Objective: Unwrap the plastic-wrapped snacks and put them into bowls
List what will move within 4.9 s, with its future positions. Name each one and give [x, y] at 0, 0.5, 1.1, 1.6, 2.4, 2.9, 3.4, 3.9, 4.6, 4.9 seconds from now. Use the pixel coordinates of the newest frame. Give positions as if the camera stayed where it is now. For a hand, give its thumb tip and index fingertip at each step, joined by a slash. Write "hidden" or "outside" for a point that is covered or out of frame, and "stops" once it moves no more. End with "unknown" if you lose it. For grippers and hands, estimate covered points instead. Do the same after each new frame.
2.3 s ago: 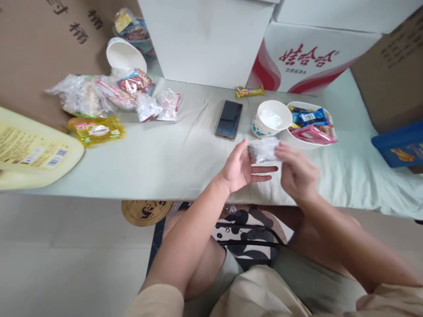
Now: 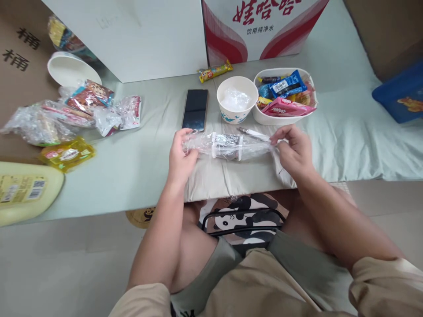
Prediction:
dark and silver snack packet: [227, 146] [227, 149] [235, 158] [250, 134] [278, 91] stops
clear plastic wrap: [230, 146] [224, 167] [229, 153] [226, 160] [224, 164] [216, 168] [221, 170] [211, 172] [229, 171] [228, 169]
left hand: [199, 152]/[195, 133] [201, 155]/[198, 152] [220, 143]/[216, 154] [193, 132]/[190, 142] [193, 134]/[193, 144] [184, 145]/[177, 146] [200, 150]/[197, 142] [177, 141]/[171, 136] [218, 172]/[220, 161] [203, 166]/[207, 164]
right hand: [273, 143]/[265, 137] [249, 169]/[247, 171] [236, 170]/[230, 152] unknown

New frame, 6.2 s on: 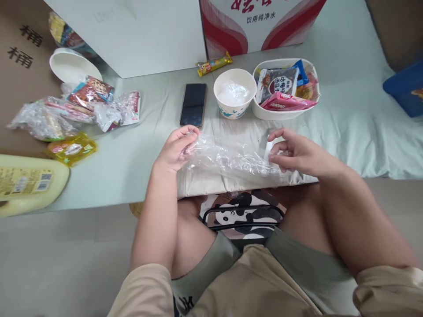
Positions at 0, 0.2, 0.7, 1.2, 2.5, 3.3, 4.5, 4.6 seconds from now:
clear plastic wrap: [230, 160] [230, 158] [230, 172] [239, 143] [224, 157] [231, 146] [240, 151] [243, 151]
left hand: [201, 137]/[197, 136] [188, 129]/[184, 131] [213, 139]/[208, 141] [204, 128]/[223, 138] [211, 137]/[209, 147] [225, 147]/[219, 144] [242, 156]/[239, 156] [241, 155]/[239, 158]
right hand: [265, 159]/[265, 145] [279, 175]/[262, 164] [270, 147]/[262, 137] [237, 145]/[244, 147] [243, 156]/[243, 131] [246, 145]/[246, 145] [245, 152]/[246, 151] [246, 150]/[247, 148]

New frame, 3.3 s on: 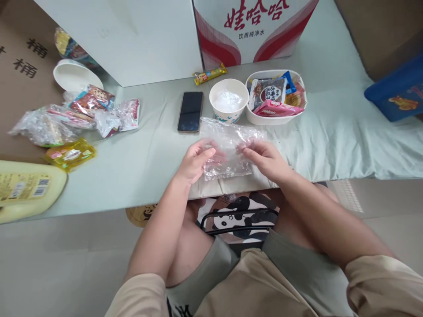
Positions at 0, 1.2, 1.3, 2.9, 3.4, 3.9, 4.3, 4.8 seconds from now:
clear plastic wrap: [227, 150] [235, 155] [238, 154] hidden hidden hidden hidden hidden
red and white snack packets: [129, 114] [129, 114] [129, 114] [129, 114] [133, 110] [231, 140] [233, 144] [229, 142]
clear plastic wrap: [126, 113] [126, 113] [126, 113] [126, 113] [132, 110] [234, 138] [237, 145] [231, 142]
left hand: [221, 151]/[216, 149] [237, 159]/[234, 159] [236, 158]/[234, 161] [221, 164]/[207, 171] [219, 163]/[206, 170] [222, 158]/[220, 137] [227, 139]/[217, 128] [222, 143]/[232, 131]
right hand: [240, 149]/[240, 149] [239, 156]/[240, 155] [240, 154]/[242, 152] [143, 121]/[135, 108] [139, 114]/[138, 101] unknown

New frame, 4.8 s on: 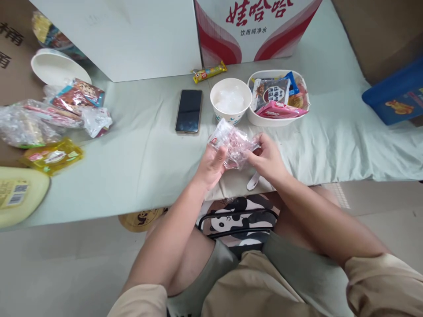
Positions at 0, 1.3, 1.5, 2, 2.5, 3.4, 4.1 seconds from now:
white utility knife: [254, 180] [245, 151] [241, 152] [247, 148] [257, 146] [266, 149] [266, 149]
red and white snack packets: [231, 144] [219, 140] [221, 142] [183, 131] [230, 157] [230, 153] [230, 162]
clear plastic wrap: [234, 145] [222, 141] [223, 143] [188, 133] [232, 158] [225, 166] [221, 171]
left hand: [228, 147]/[235, 133] [234, 151]/[214, 134] [238, 155]/[219, 138] [190, 130]/[178, 125] [206, 136]/[210, 142] [201, 161]/[203, 147] [215, 142]/[205, 156]
right hand: [243, 152]/[252, 149] [250, 158]/[248, 151] [246, 156]/[252, 159] [249, 154]/[248, 149] [252, 162]/[243, 144] [247, 182]/[247, 181] [239, 166]/[227, 149]

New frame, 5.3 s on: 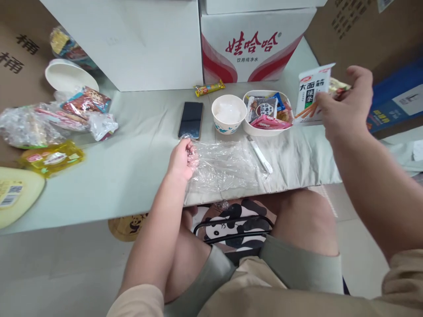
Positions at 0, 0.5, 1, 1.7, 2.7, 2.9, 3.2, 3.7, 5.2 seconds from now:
red and white snack packets: [317, 92] [301, 101] [288, 108] stops
clear plastic wrap: [221, 166] [222, 168] [220, 168] [210, 174] [223, 175] [223, 177] [224, 175] [219, 183] [232, 162]
left hand: [193, 140]/[187, 148] [194, 140]/[185, 149] [193, 140]/[186, 149] [177, 151]/[168, 142] [195, 162]/[187, 154] [192, 161]/[186, 152] [189, 166]/[188, 155] [186, 159]/[182, 156] [216, 174]/[218, 161]

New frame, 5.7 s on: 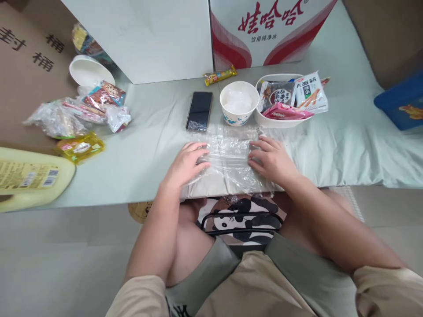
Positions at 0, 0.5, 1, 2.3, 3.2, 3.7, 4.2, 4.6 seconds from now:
clear plastic wrap: [228, 160] [222, 189] [240, 173] [235, 165] [240, 158] [242, 138] [248, 133] [229, 81]
left hand: [209, 163]/[212, 155] [200, 157]/[192, 155] [189, 123]/[205, 137] [213, 149]/[216, 159] [207, 144]/[210, 156] [238, 143]/[225, 147] [259, 135]/[240, 128] [232, 93]/[226, 71]
right hand: [248, 160]/[246, 157] [262, 155]/[251, 164] [249, 164]/[248, 169] [256, 145]/[255, 150] [267, 144]/[255, 151] [260, 140]/[263, 140] [259, 142]/[247, 131] [269, 130]/[259, 126]

